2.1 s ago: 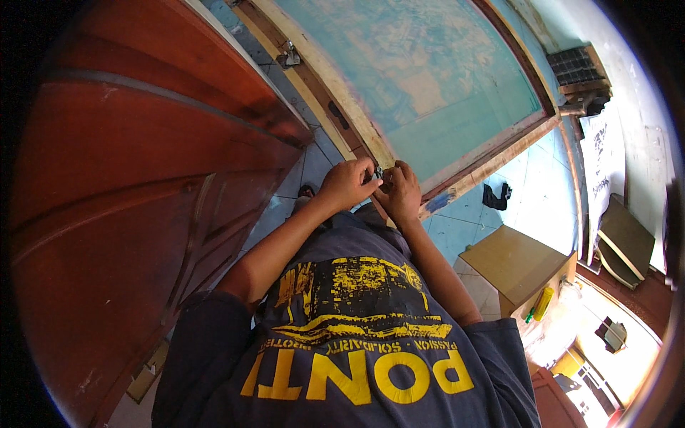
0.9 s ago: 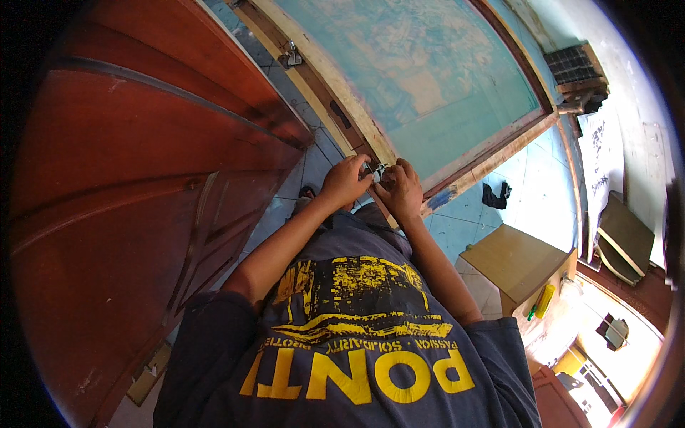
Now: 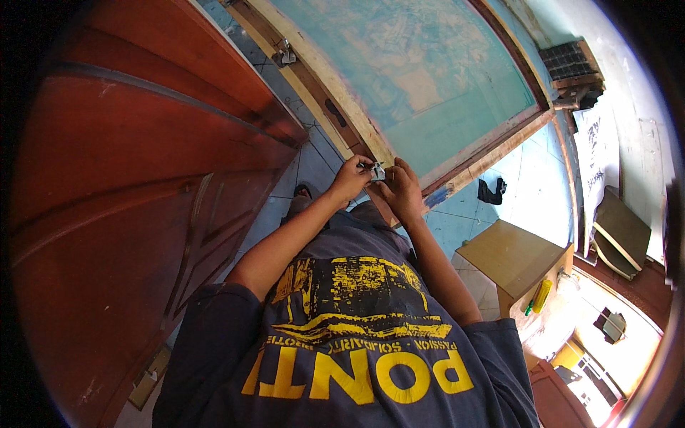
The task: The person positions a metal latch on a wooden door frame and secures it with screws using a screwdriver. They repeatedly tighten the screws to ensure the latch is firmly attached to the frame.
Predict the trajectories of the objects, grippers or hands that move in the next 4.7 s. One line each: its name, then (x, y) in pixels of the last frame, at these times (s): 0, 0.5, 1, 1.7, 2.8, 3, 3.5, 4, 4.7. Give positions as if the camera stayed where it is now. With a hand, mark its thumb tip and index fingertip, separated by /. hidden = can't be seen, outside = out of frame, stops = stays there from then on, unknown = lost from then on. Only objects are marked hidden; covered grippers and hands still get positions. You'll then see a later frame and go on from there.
left hand: (373, 173)/(372, 165) (371, 173)/(371, 164) (371, 169)/(375, 164) (369, 166)/(375, 162) (374, 174)/(374, 165) (367, 174)/(364, 161) (363, 178)/(362, 157) (363, 185)/(363, 160) (362, 185)/(363, 158)
right hand: (379, 185)/(390, 171) (376, 183)/(389, 168) (374, 181)/(390, 166) (384, 172)/(391, 156) (381, 186)/(391, 171) (377, 184)/(389, 169) (373, 184)/(387, 170) (378, 184)/(385, 167) (382, 183)/(385, 166)

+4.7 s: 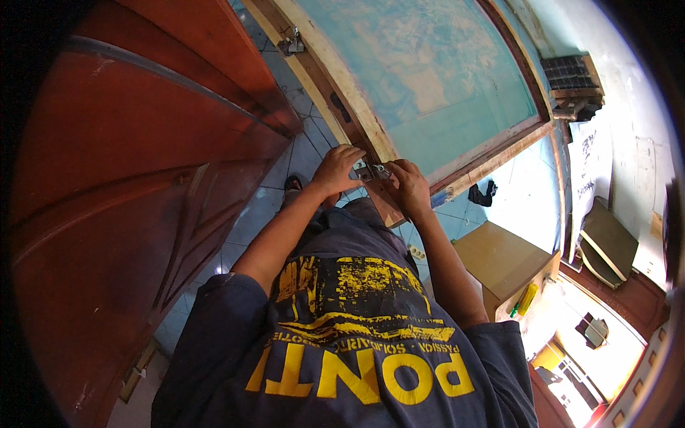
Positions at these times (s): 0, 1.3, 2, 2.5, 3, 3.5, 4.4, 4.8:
left hand: (361, 183)/(363, 155) (352, 177)/(359, 161) (352, 176)/(358, 160) (352, 176)/(359, 160) (352, 177)/(360, 159) (351, 177)/(360, 159) (353, 177)/(341, 144) (269, 198)/(268, 189)
right hand: (383, 183)/(387, 166) (390, 183)/(383, 163) (387, 175)/(377, 169) (394, 176)/(394, 159) (393, 176)/(385, 159) (393, 178)/(399, 154) (419, 208)/(431, 192) (408, 265)/(422, 260)

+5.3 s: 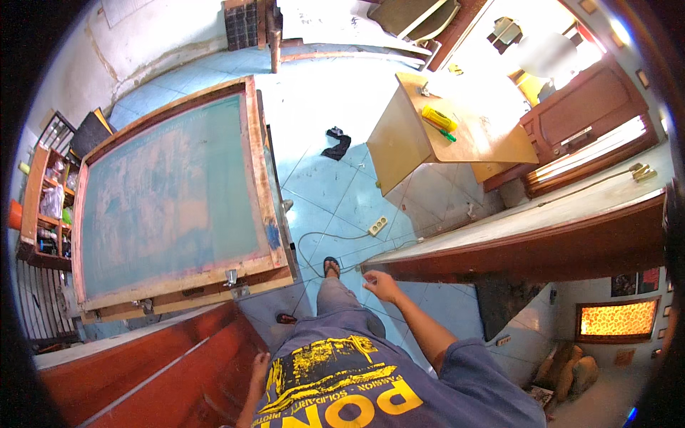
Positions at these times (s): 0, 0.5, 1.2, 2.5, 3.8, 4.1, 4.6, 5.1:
green-handled screwdriver: (443, 133) (443, 133) (443, 133) (475, 112) (462, 120) (463, 123) (460, 127) (452, 117)
white plastic bag: hidden (440, 89) (440, 89) (437, 92) (454, 101) (460, 98) (460, 93) (436, 87)
left hand: (267, 354)/(264, 353) (312, 294)/(313, 299) (329, 182)/(319, 186) (441, 87)/(438, 87) (456, 90)/(454, 88) (460, 90)/(459, 88) (466, 83)/(463, 82) (428, 66)/(428, 69)
right hand: (363, 286)/(365, 277) (397, 217)/(401, 213) (431, 208)/(436, 208) (461, 121)/(464, 125) (451, 126)/(451, 129) (453, 128)/(452, 131) (450, 132)/(450, 135) (444, 123)/(444, 126)

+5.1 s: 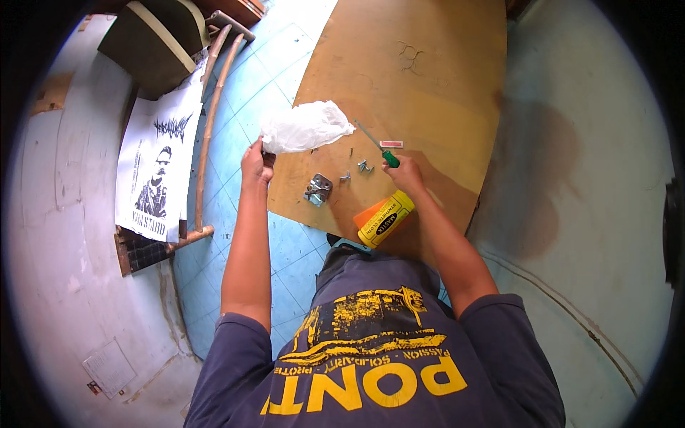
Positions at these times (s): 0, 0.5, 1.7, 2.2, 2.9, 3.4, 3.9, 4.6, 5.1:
green-handled screwdriver: (382, 150) (367, 160) (400, 143) (397, 153) (362, 149) (303, 285) (323, 352) (336, 368) (377, 405)
white plastic bag: (306, 126) (318, 151) (328, 114) (323, 100) stops
small metal screw: (351, 152) (351, 152) (351, 152) (351, 152) (340, 210) (323, 322) (385, 390) (431, 415) (421, 409)
left hand: (259, 136)/(265, 133) (282, 164)/(289, 164) (300, 138)/(288, 136) (346, 189)/(342, 184) (329, 218)/(333, 218) (316, 349)/(317, 342) (380, 406)/(378, 405) (429, 426)/(430, 425) (421, 420)/(420, 419)
right hand: (383, 166)/(386, 162) (378, 169)/(381, 163) (395, 164)/(396, 162) (389, 177)/(392, 178) (369, 166)/(373, 162) (316, 294)/(322, 292) (331, 356)/(338, 350) (344, 371)/(349, 364) (385, 410)/(390, 403)

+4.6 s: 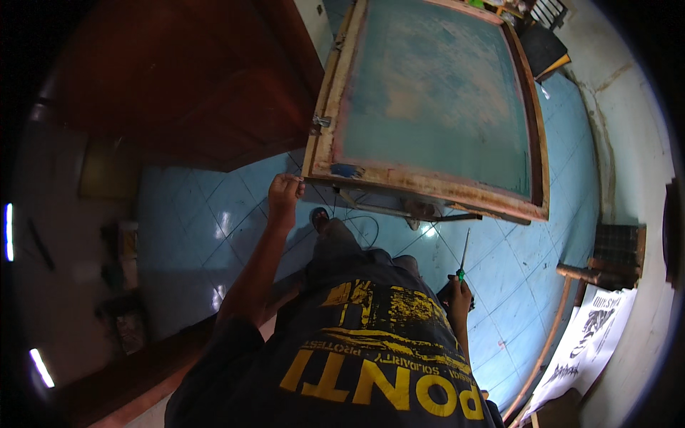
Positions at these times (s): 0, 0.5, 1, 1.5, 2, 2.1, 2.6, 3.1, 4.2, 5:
green-handled screwdriver: (462, 265) (397, 207) (361, 203) (359, 196) (325, 155) (327, 149) (326, 143) (324, 141) (321, 132) (342, 128)
small metal screw: (301, 181) (309, 140) (325, 141) (326, 142) (331, 146) (331, 148) (335, 147) (336, 146) (336, 148) hidden
left hand: (297, 178)/(296, 177) (307, 140)/(309, 138) (321, 138)/(325, 136) (320, 140)/(324, 138) (326, 144)/(328, 141) (326, 145)/(329, 143) (328, 145)/(330, 142) (329, 144)/(330, 141) (328, 146)/(330, 141) (331, 149)/(335, 142)
right hand: (454, 277)/(447, 278) (387, 217)/(381, 221) (348, 211)/(344, 214) (344, 205)/(345, 209) (325, 166)/(336, 163) (327, 160)/(337, 157) (327, 154)/(336, 154) (325, 150)/(334, 149) (324, 138)/(332, 136) (344, 134)/(354, 131)

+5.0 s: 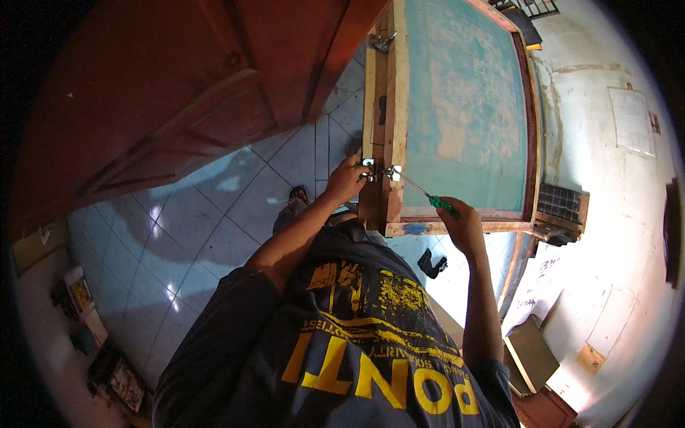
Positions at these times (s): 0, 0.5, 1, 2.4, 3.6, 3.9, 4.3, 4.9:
green-handled screwdriver: (427, 195) (375, 212) (396, 227) (389, 215) (405, 235) (405, 237) (404, 229) (398, 203)
left hand: (365, 180)/(368, 171) (362, 182)/(377, 194) (311, 154)/(310, 170) (372, 201)/(375, 162) (369, 178)/(370, 165) (365, 178)/(364, 169) stops
right hand: (439, 210)/(441, 200) (395, 231)/(384, 233) (403, 241)/(397, 229) (408, 243)/(399, 233) (415, 258)/(413, 257) (414, 259)/(414, 254) (412, 249)/(415, 243) (406, 222)/(413, 219)

